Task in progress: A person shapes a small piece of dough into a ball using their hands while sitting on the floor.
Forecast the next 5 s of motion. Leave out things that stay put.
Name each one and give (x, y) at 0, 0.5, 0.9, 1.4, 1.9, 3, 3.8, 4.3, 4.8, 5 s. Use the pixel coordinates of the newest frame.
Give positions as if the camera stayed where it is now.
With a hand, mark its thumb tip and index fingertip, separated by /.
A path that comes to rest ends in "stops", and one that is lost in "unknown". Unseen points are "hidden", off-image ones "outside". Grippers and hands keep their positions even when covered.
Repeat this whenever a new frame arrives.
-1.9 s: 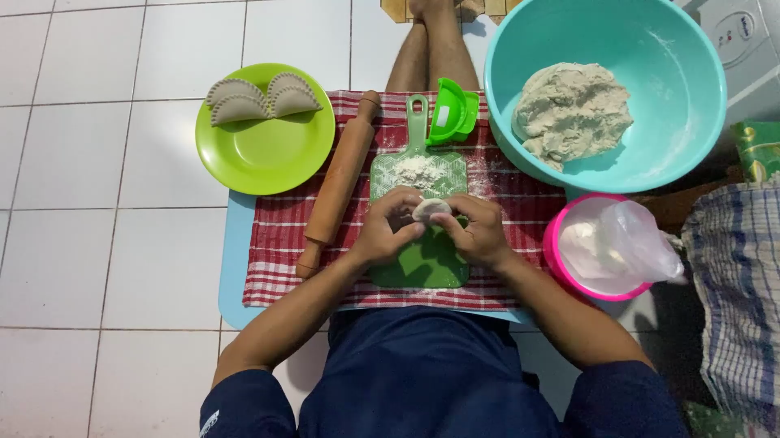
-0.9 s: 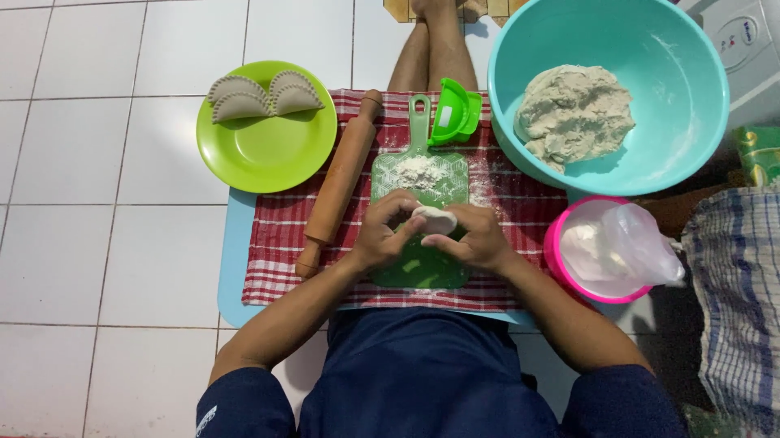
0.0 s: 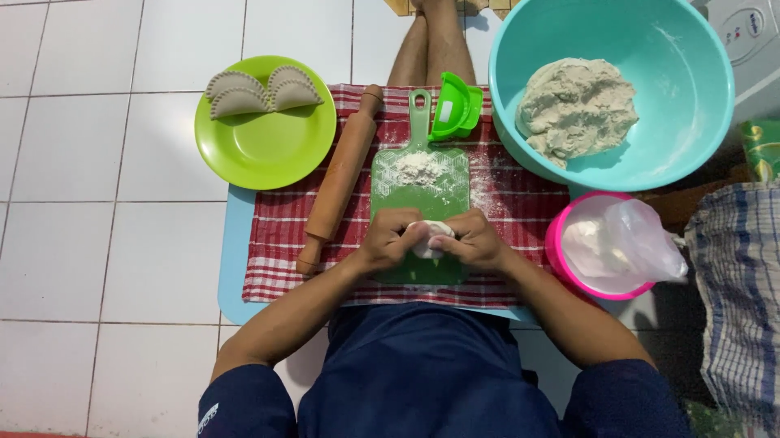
small piece of white dough: (433, 237) (432, 245) (433, 235) (431, 223) (432, 232) (430, 219) (434, 218) (433, 214) (432, 225) (436, 215)
left hand: (425, 222)/(414, 247) (430, 227)/(425, 232) (428, 220)/(424, 236) (434, 227)/(432, 220) (429, 226)/(421, 234) (430, 224)/(424, 224) (427, 214)/(425, 217) (417, 208)/(425, 198) (423, 216)/(421, 210) (413, 192)/(421, 181)
right hand: (433, 240)/(442, 253) (428, 253)/(450, 256) (439, 228)/(453, 247) (436, 234)/(438, 230) (431, 237)/(443, 248) (435, 230)/(440, 191) (431, 226)/(440, 228) (444, 211)/(440, 201) (437, 219)/(435, 197) (446, 210)/(446, 190)

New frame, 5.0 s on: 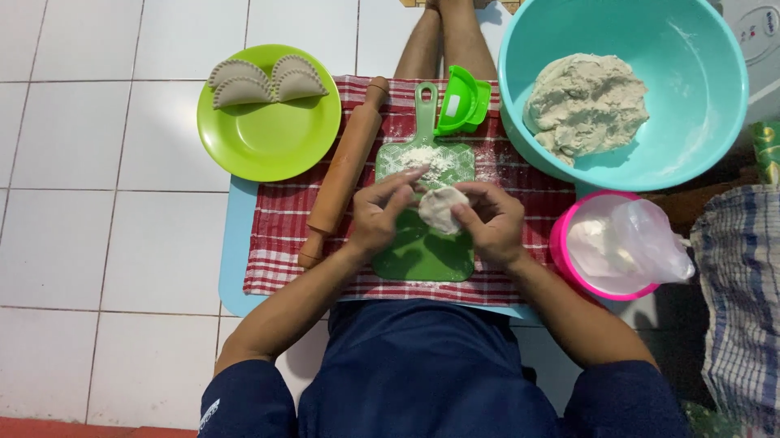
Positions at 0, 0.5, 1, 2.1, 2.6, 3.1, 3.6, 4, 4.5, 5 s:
small piece of white dough: (442, 209) (446, 206) (443, 202) (440, 205) (434, 202) (438, 217) (417, 239) (406, 230) (400, 247) (420, 237)
left hand: (420, 185)/(428, 174) (410, 182)/(395, 186) (435, 201)/(444, 178) (433, 202)/(431, 190) (432, 205)/(429, 189) (424, 212)/(424, 213) (422, 241)/(438, 220) (426, 238)/(418, 226) (437, 261)/(404, 257) (438, 240)/(440, 228)
right hand: (453, 204)/(453, 184) (459, 198)/(461, 180) (456, 196)/(454, 178) (447, 209)/(443, 191) (440, 209)/(444, 189) (444, 221)/(450, 202) (418, 244)/(419, 224) (397, 268)/(409, 247) (489, 217)/(483, 200) (461, 243)/(461, 221)

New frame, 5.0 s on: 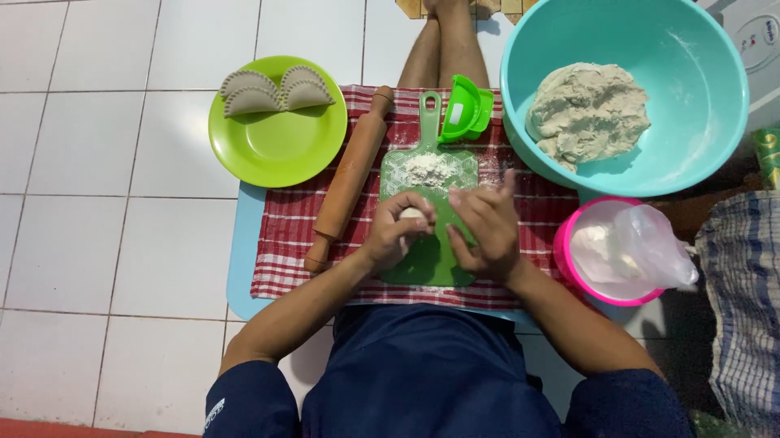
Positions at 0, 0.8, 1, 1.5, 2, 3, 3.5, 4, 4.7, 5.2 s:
small piece of white dough: (411, 215) (407, 215) (411, 218) (467, 208) hidden hidden (466, 219) (467, 219) (469, 219) (449, 220)
left hand: (428, 218)/(430, 207) (433, 216)/(436, 203) (426, 227)/(440, 185) (427, 202)/(417, 199) (400, 172)/(404, 168) (412, 183)/(411, 180) (397, 172)/(401, 190) (401, 191)/(409, 191) (413, 184)/(410, 200) (421, 194)/(428, 185)
right hand: (449, 219)/(448, 196) (439, 228)/(439, 203) (420, 239)/(427, 206) (448, 214)/(461, 186) (443, 222)/(463, 236) (448, 220)/(442, 200) (445, 209)/(444, 201) (440, 228)/(455, 230) (447, 208)/(450, 208) (436, 233)/(448, 221)

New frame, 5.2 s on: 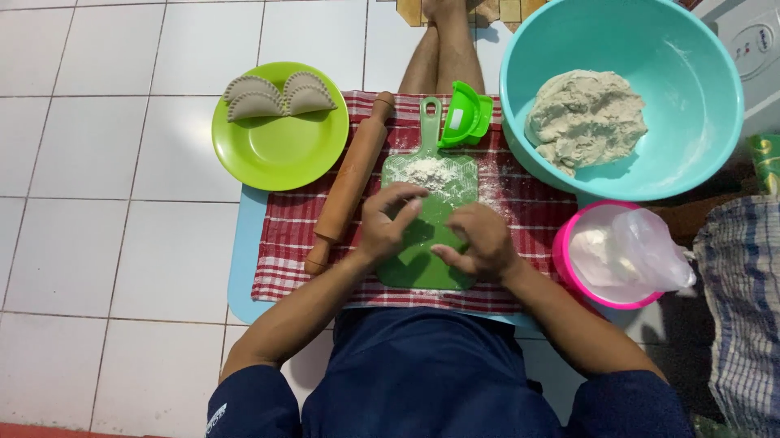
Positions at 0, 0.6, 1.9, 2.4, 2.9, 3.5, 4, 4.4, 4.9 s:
small piece of white dough: (449, 227) (423, 228) (419, 209) (432, 229) (422, 213) (405, 221) (396, 223) (405, 226) (425, 231)
left hand: (421, 200)/(428, 192) (439, 236)/(443, 227) (424, 213)/(428, 192) (444, 251)/(447, 190) (431, 224)/(440, 188) (425, 226)/(429, 216) (424, 233)/(409, 229) (434, 227)/(433, 217) (448, 256)/(451, 200)
right hand: (436, 240)/(448, 228) (419, 236)/(423, 211) (453, 209)/(460, 194) (444, 216)/(440, 202) (458, 218)/(459, 191) (489, 185)/(501, 164) (479, 194)/(476, 172) (467, 200)/(459, 179) (423, 232)/(421, 213)

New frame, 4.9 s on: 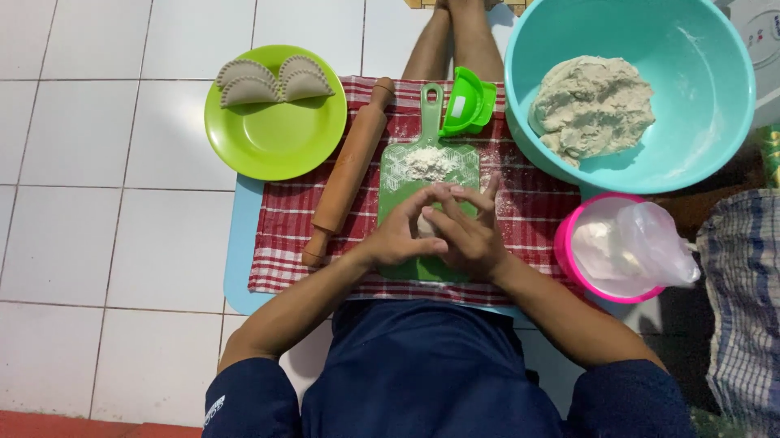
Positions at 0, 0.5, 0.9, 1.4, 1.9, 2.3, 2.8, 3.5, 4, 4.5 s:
small piece of white dough: (427, 225) (430, 222) (423, 219) (429, 215) (422, 228) (411, 231) (399, 218) (425, 227) (426, 219) (427, 214)
left hand: (450, 251)/(453, 193) (450, 249)/(448, 221) (440, 227)/(439, 229) (443, 231)/(446, 222) (443, 250)/(447, 205) (435, 246)/(425, 237) (429, 222)/(410, 221) (441, 248)/(446, 185) (440, 229)/(442, 219) (442, 226)/(443, 214)
right hand: (425, 226)/(423, 207) (426, 232)/(427, 201) (418, 228)/(422, 202) (430, 221)/(428, 194) (420, 229)/(419, 207) (411, 243)/(417, 204) (414, 249)/(419, 201) (423, 236)/(420, 209) (417, 228)/(426, 201) (425, 222)/(427, 195)

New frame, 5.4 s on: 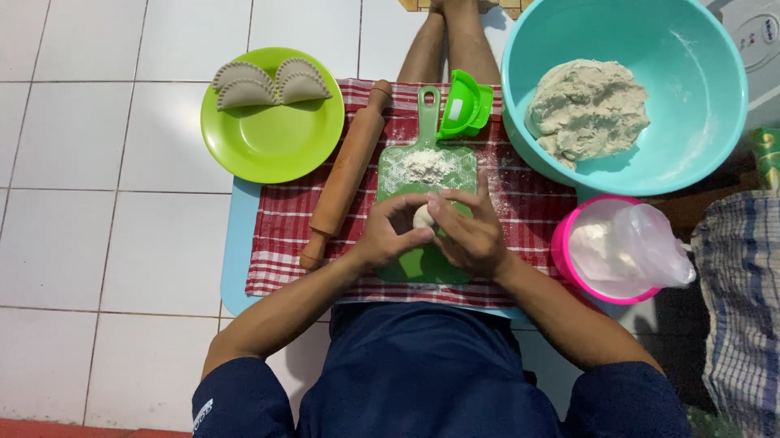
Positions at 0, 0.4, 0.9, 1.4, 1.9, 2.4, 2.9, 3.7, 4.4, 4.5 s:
small piece of white dough: (424, 218) (422, 217) (416, 218) (394, 218) (394, 221) (419, 220) (421, 223) (417, 220) (396, 237) hidden
left hand: (436, 238)/(437, 201) (429, 232)/(431, 197) (428, 223)/(430, 205) (405, 208)/(414, 210) (418, 229)/(415, 225) (433, 242)/(432, 207) (431, 262)/(435, 191) (430, 230)/(429, 208) (405, 218)/(411, 235) (410, 217)/(397, 245)
right hand: (424, 229)/(425, 203) (423, 231)/(425, 201) (438, 233)/(435, 196) (444, 204)/(441, 197) (426, 240)/(421, 207) (422, 229)/(422, 205) (425, 236)/(427, 209) (422, 223)/(425, 210) (414, 243)/(423, 205) (415, 241)/(422, 207)

